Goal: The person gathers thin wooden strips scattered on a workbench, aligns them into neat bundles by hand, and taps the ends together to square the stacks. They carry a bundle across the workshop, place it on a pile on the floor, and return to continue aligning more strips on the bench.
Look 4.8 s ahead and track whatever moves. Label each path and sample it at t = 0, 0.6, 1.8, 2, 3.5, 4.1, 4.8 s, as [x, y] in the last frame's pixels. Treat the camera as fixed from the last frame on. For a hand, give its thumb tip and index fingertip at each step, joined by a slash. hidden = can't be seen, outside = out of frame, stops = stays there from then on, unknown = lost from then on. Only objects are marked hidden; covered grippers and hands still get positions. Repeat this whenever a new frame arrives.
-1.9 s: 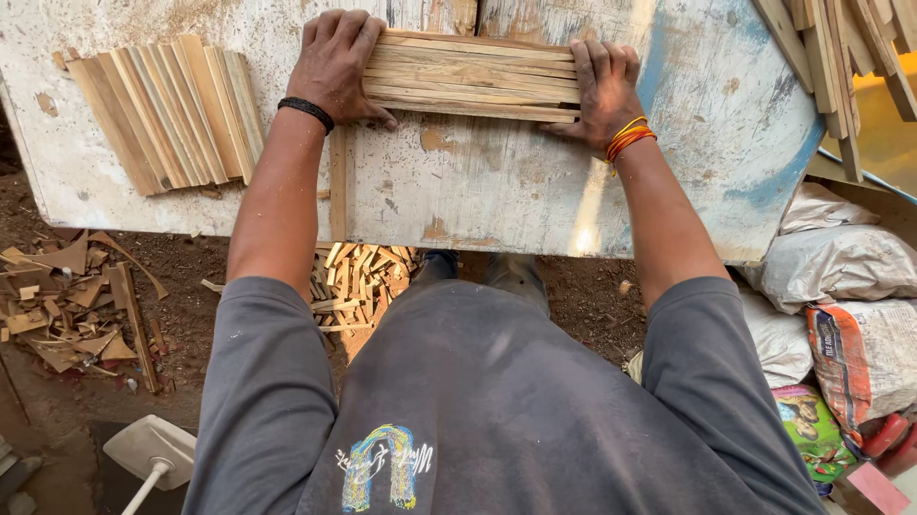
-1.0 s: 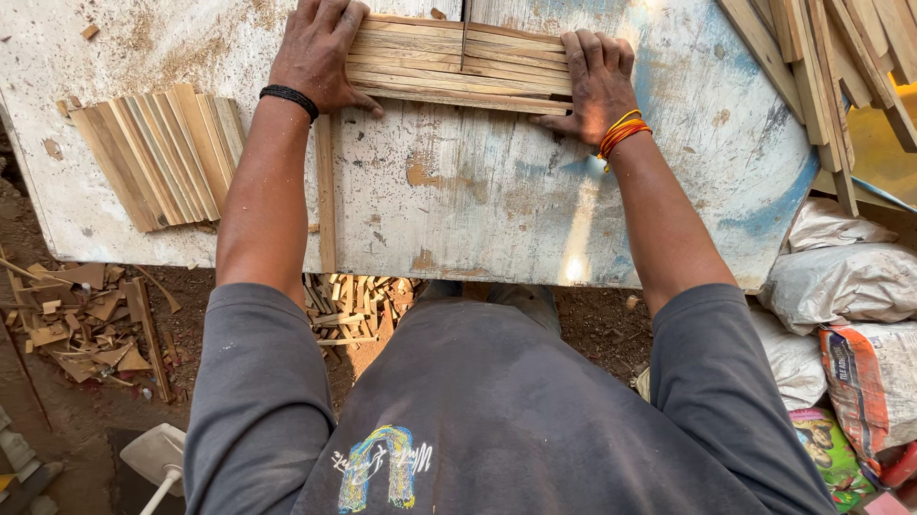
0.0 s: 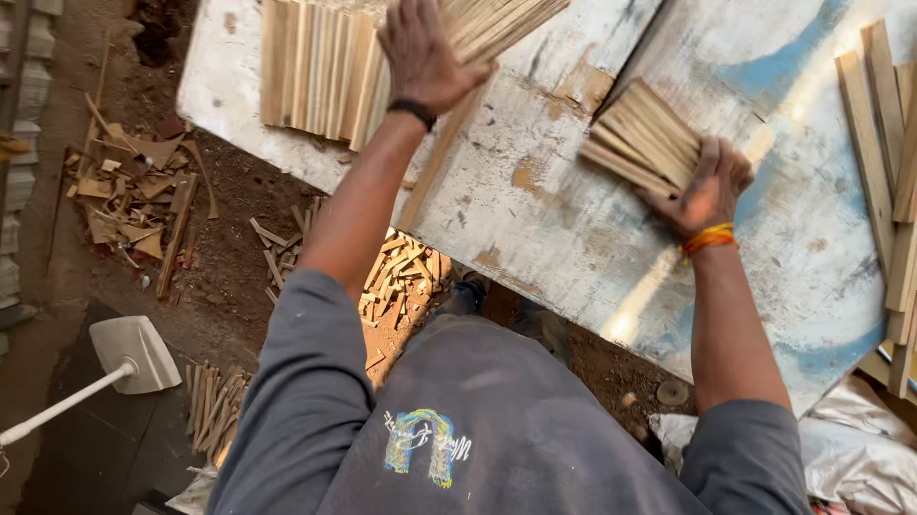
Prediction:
bundle of short wooden strips: [648, 139] [525, 223] [544, 120] [548, 105] outside [374, 310] [228, 375]
left hand: [488, 66]/outside [482, 263]/[516, 172] [508, 155]/[545, 70] [509, 147]/[550, 55] [539, 22]/outside [401, 347]/[322, 305] [205, 400]/[204, 365]
right hand: [634, 191]/[700, 142] [518, 259]/[567, 210] [586, 347]/[647, 322] [585, 347]/[646, 320] [591, 333]/[654, 305] [420, 247]/[416, 235] [172, 326]/[209, 302]

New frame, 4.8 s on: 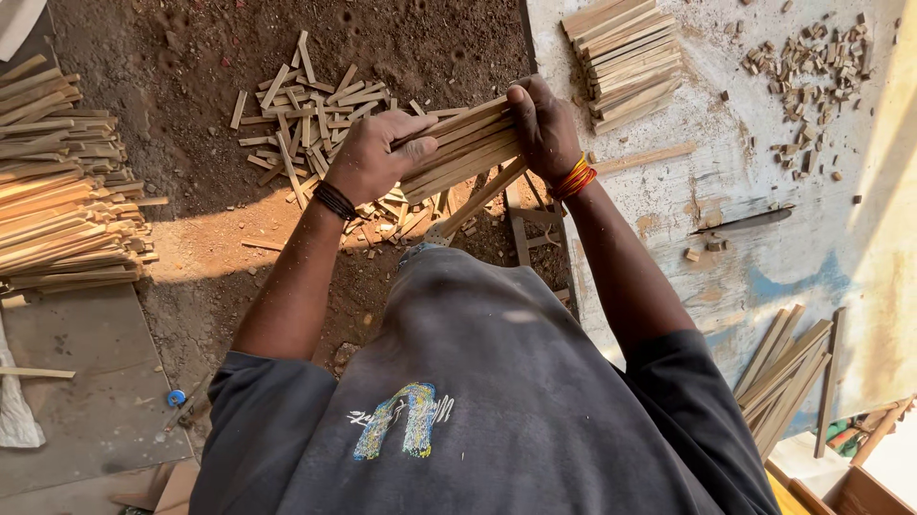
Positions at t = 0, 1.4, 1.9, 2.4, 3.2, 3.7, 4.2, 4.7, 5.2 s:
bundle of short wooden strips: [461, 147] [534, 200] [636, 71] hidden hidden hidden hidden hidden hidden
single long wooden strip: hidden hidden hidden hidden [734, 393] [746, 340] [619, 328] [663, 362] [735, 361]
bundle of long wooden strips: [781, 375] [781, 375] [781, 375] [781, 375] [781, 375] [781, 375] [781, 375] [781, 375] [831, 441]
left hand: [436, 145]/[432, 120] [520, 228]/[538, 189] [628, 106]/[665, 39] [511, 263]/[513, 235] [528, 335]/[520, 314] [482, 350]/[468, 332] [464, 353]/[453, 336] [655, 402]/[642, 377] [725, 391]/[724, 357]
right hand: [514, 86]/[513, 96] [612, 198]/[605, 190] [579, 389]/[586, 390] [696, 421]/[729, 436] [708, 433]/[718, 433] [720, 391]/[727, 385] [625, 374]/[632, 363] [654, 423]/[664, 412] [725, 438]/[741, 435]

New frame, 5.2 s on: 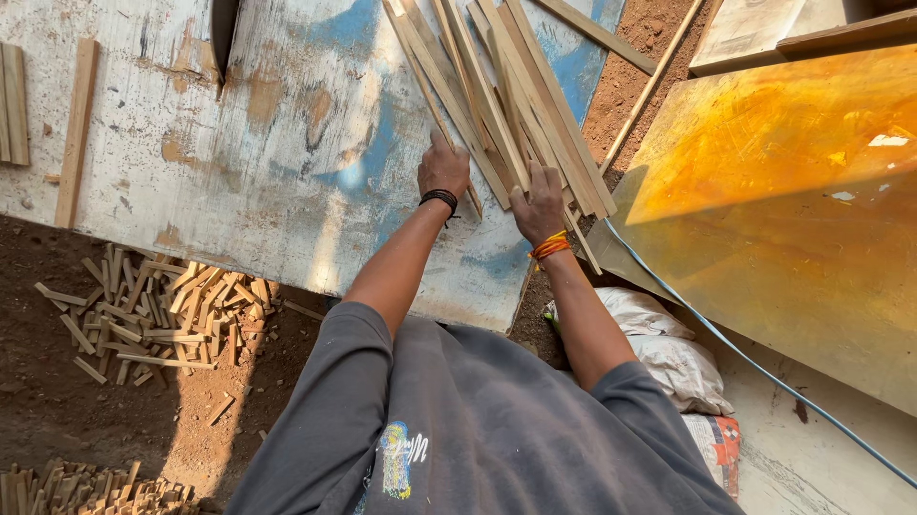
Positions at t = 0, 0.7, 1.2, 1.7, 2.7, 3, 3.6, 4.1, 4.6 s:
bundle of long wooden strips: [490, 100] [480, 104] [450, 84] [460, 68] [453, 133] [405, 186] [375, 236] [355, 246] [359, 257]
left hand: [461, 148]/[431, 119] [495, 152]/[434, 124] [486, 115]/[439, 130] [490, 70]/[444, 105] [465, 179]/[401, 166] [414, 234]/[369, 230] [378, 244]/[342, 254] [379, 248]/[326, 244] [347, 262]/[322, 265]
right hand: [516, 184]/[529, 158] [511, 151]/[552, 97] [492, 62]/outside [505, 72]/[513, 5] [475, 126]/[497, 81] [471, 142]/[471, 101] [427, 217]/[440, 180] [388, 259]/[403, 189] [399, 253]/[404, 190]

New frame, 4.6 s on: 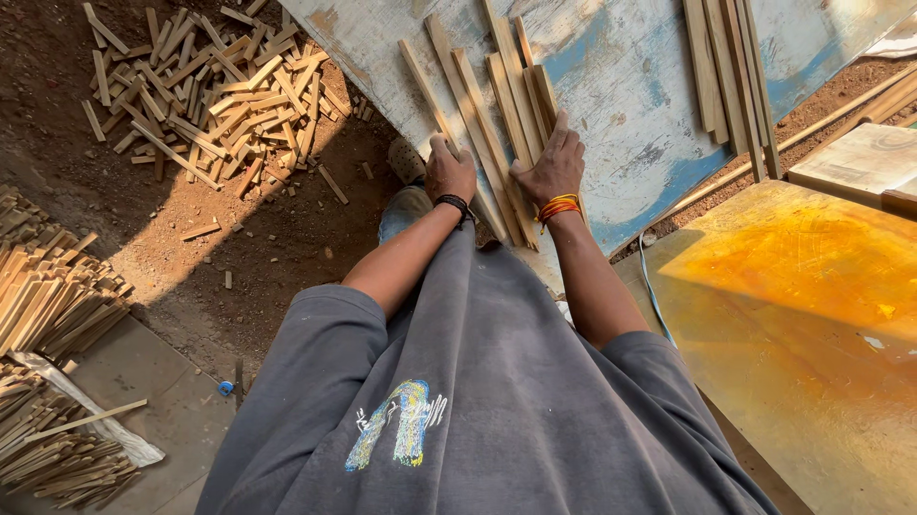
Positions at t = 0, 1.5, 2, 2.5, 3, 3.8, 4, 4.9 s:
bundle of long wooden strips: [494, 140] [500, 134] [506, 133] [516, 137] [515, 134] [506, 148] [505, 147] [498, 143]
left hand: [468, 141]/[442, 131] [496, 132]/[432, 94] [474, 127]/[435, 94] [515, 140]/[465, 96] [525, 147]/[464, 98] [488, 150]/[435, 107] [487, 150]/[435, 111] [513, 142]/[449, 96]
right hand: [515, 163]/[567, 105] [494, 166]/[543, 111] [488, 178]/[492, 150] [528, 165]/[562, 130] [543, 161]/[578, 124] [511, 174]/[525, 144] [504, 174]/[517, 153] [527, 164]/[546, 140]

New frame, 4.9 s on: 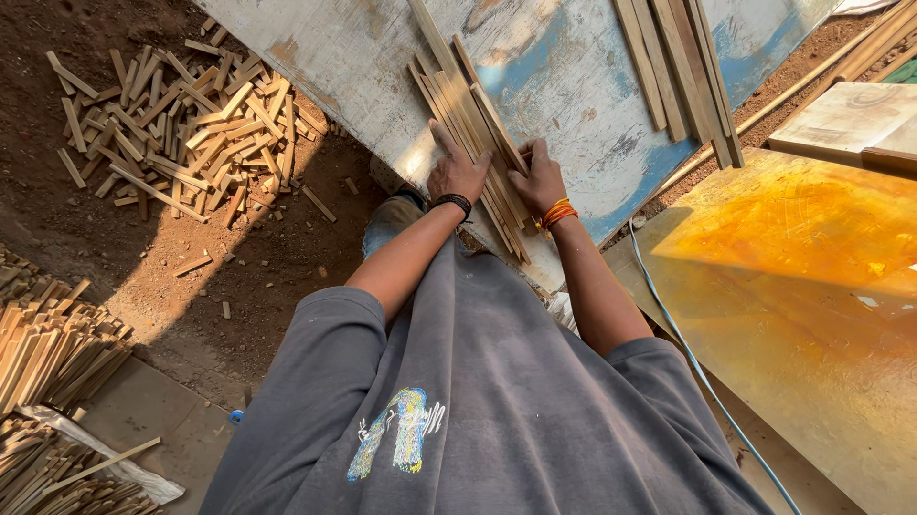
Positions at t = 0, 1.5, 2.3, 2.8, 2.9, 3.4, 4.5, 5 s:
bundle of long wooden strips: [476, 150] [479, 147] [478, 154] [476, 163] [473, 159] [488, 165] [527, 191] [537, 200]
left hand: [490, 148]/[423, 110] [496, 149]/[423, 116] [494, 158]/[430, 124] [485, 173]/[429, 137] [479, 177]/[432, 142] [411, 68]/[400, 13] [458, 166]/[463, 93] [472, 142]/[467, 129]
right hand: [506, 168]/[522, 142] [514, 159]/[524, 142] [529, 180]/[528, 165] [499, 127]/[503, 117] [486, 142]/[503, 115] [501, 214]/[518, 149] [514, 228]/[561, 182] [564, 252]/[605, 246]

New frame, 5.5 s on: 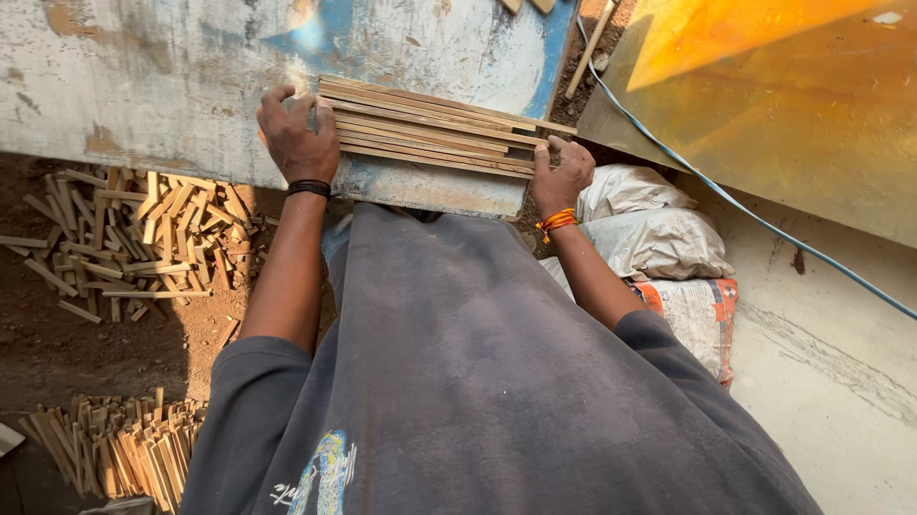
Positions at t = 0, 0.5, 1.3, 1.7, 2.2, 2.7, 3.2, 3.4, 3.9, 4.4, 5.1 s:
bundle of long wooden strips: [433, 129] [429, 129] [422, 119] [429, 116] [380, 89] outside outside outside outside outside outside
thin wooden strip: [451, 106] [473, 26] hidden hidden hidden hidden hidden hidden hidden hidden hidden
left hand: [321, 100]/[311, 98] [438, 144]/[423, 120] [370, 159]/[323, 51] [372, 157]/[329, 51] [328, 143]/[244, 97] [259, 230]/[229, 207] [193, 198]/[155, 165] [214, 201]/[164, 164] stops
right hand: [542, 147]/[552, 138] outside [451, 182]/[461, 95] [458, 167]/[473, 98] [412, 136]/[417, 61] [293, 55]/outside [312, 41]/outside [316, 32]/outside [318, 15]/outside outside outside

